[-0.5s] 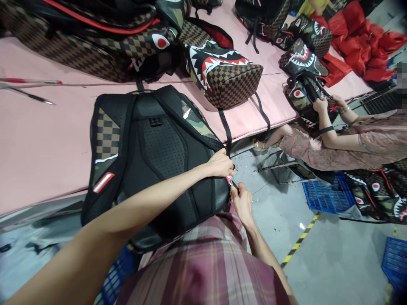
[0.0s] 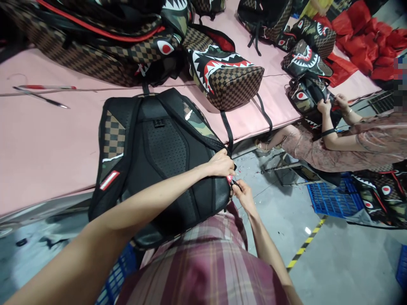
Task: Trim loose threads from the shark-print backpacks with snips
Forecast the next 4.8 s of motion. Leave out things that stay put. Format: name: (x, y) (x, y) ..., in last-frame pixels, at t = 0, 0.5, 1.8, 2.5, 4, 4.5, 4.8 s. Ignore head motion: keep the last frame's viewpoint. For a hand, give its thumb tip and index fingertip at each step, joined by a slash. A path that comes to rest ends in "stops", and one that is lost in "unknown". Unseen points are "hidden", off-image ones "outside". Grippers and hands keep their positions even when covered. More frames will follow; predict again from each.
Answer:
shark-print checkered backpack: (162, 165) (167, 164) (169, 165) (169, 169) (168, 177) (168, 165) (164, 162)
small black thread snips: (235, 184) (246, 186) (234, 186) (240, 183) (175, 130) (173, 118) (183, 143)
left hand: (235, 173)/(229, 174) (232, 175)/(228, 175) (225, 184)/(226, 188) (231, 200)/(228, 205) (152, 144)/(162, 138) (162, 115)/(147, 113) (161, 116)/(152, 121)
right hand: (232, 185)/(234, 191) (249, 186)/(243, 187) (239, 191)/(235, 186) (246, 186)/(244, 184) (166, 131)/(162, 132) (179, 119)/(180, 124) (184, 133)/(181, 139)

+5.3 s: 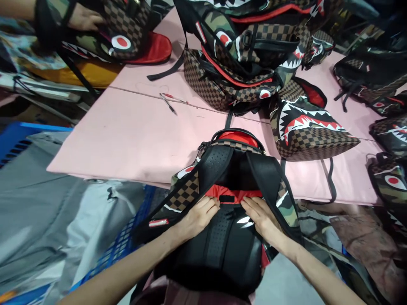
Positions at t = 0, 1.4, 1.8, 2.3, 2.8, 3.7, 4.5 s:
small black thread snips: (245, 222) (248, 181) (244, 183) (252, 179) (254, 195) (249, 165) (256, 180)
left hand: (216, 210)/(222, 206) (227, 184)/(226, 191) (220, 179)/(222, 183) (226, 209)/(211, 216) (243, 176)/(241, 177) (229, 169)/(232, 162) (232, 205)/(237, 197)
right hand: (258, 214)/(241, 203) (239, 181)/(239, 182) (235, 185)/(237, 184) (244, 181)/(246, 174) (251, 192)/(247, 192) (246, 166)/(245, 166) (245, 186)/(246, 176)

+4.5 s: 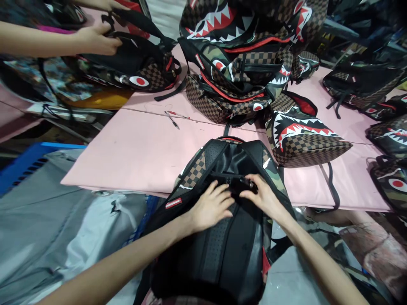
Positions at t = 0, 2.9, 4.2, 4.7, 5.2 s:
shark-print checkered backpack: (218, 220) hidden hidden (102, 156) (102, 156)
shark-print checkered backpack: (302, 136) (302, 136) (295, 145) (234, 225) (223, 218)
small black thread snips: (251, 184) (211, 213) (283, 157) (373, 282) (289, 266)
right hand: (241, 190)/(242, 181) (204, 209)/(197, 200) (286, 159)/(282, 153) (332, 259)/(314, 241) (280, 252)/(276, 238)

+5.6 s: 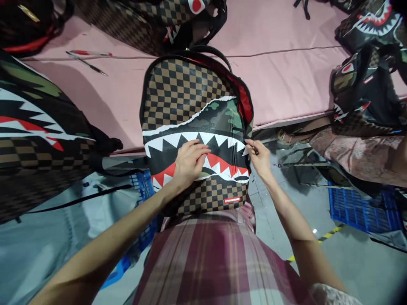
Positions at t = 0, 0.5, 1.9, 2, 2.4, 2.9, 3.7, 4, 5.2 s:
shark-print checkered backpack: (197, 140) (197, 139) (207, 137) (206, 137) (209, 128) (217, 79) (217, 122) (221, 121) (234, 117)
small black thread snips: (252, 147) (233, 123) (267, 114) (259, 110) (258, 104) stops
left hand: (206, 153)/(212, 152) (220, 131)/(225, 130) (229, 135)/(224, 126) (228, 135)/(224, 126) (228, 135)/(229, 125) (228, 143)/(238, 125) (219, 137)/(217, 132) (220, 138)/(219, 132) (226, 145)/(229, 132)
right hand: (246, 144)/(242, 138) (238, 128)/(235, 127) (266, 113)/(268, 109) (262, 110)/(264, 104) (266, 106)/(265, 99) (246, 118)/(244, 107) (243, 115)/(242, 111) (244, 113)/(240, 110) (243, 99)/(247, 114)

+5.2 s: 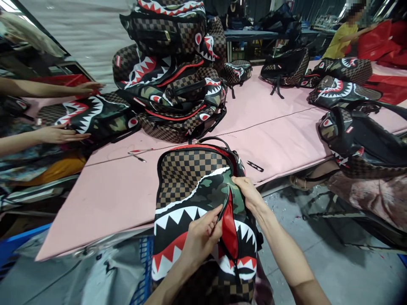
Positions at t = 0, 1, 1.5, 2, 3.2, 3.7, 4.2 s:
shark-print checkered backpack: (203, 225) (191, 232) (201, 221) (199, 218) (196, 233) (192, 235) (204, 225)
small black thread snips: (255, 166) (255, 166) (255, 166) (255, 166) (272, 168) (224, 239) (210, 184)
left hand: (220, 221)/(223, 206) (184, 210)/(195, 200) (176, 181)/(166, 169) (241, 298)/(256, 292) (172, 268)/(173, 278) (168, 297)/outside (198, 214)/(196, 222)

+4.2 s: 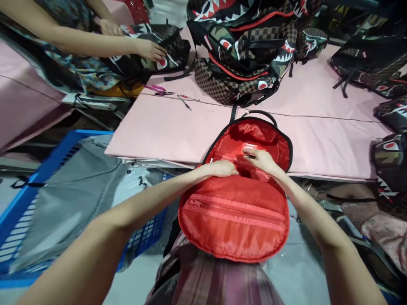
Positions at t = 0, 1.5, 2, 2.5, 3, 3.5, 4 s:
shark-print checkered backpack: (237, 186) (235, 182) (232, 178) (248, 200) (240, 199) (231, 203) (255, 197)
small black thread snips: (251, 156) (307, 183) (302, 184) (291, 186) (283, 200) (274, 196) hidden
left hand: (234, 176)/(229, 181) (203, 133)/(209, 136) (195, 183)/(203, 184) unknown
right hand: (243, 162)/(242, 158) (317, 168)/(308, 167) (285, 190)/(277, 197) (276, 180)/(285, 162) (267, 191)/(276, 173) (262, 186)/(261, 166) (310, 183)/(307, 183)

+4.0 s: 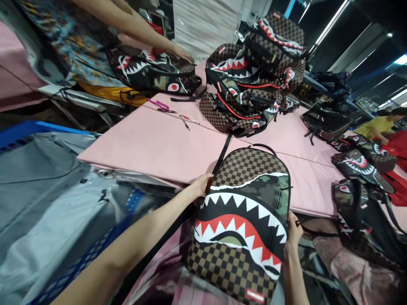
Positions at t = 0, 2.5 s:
shark-print checkered backpack: (242, 225) (201, 229)
left hand: (218, 172)/(217, 178) (218, 211)/(233, 189)

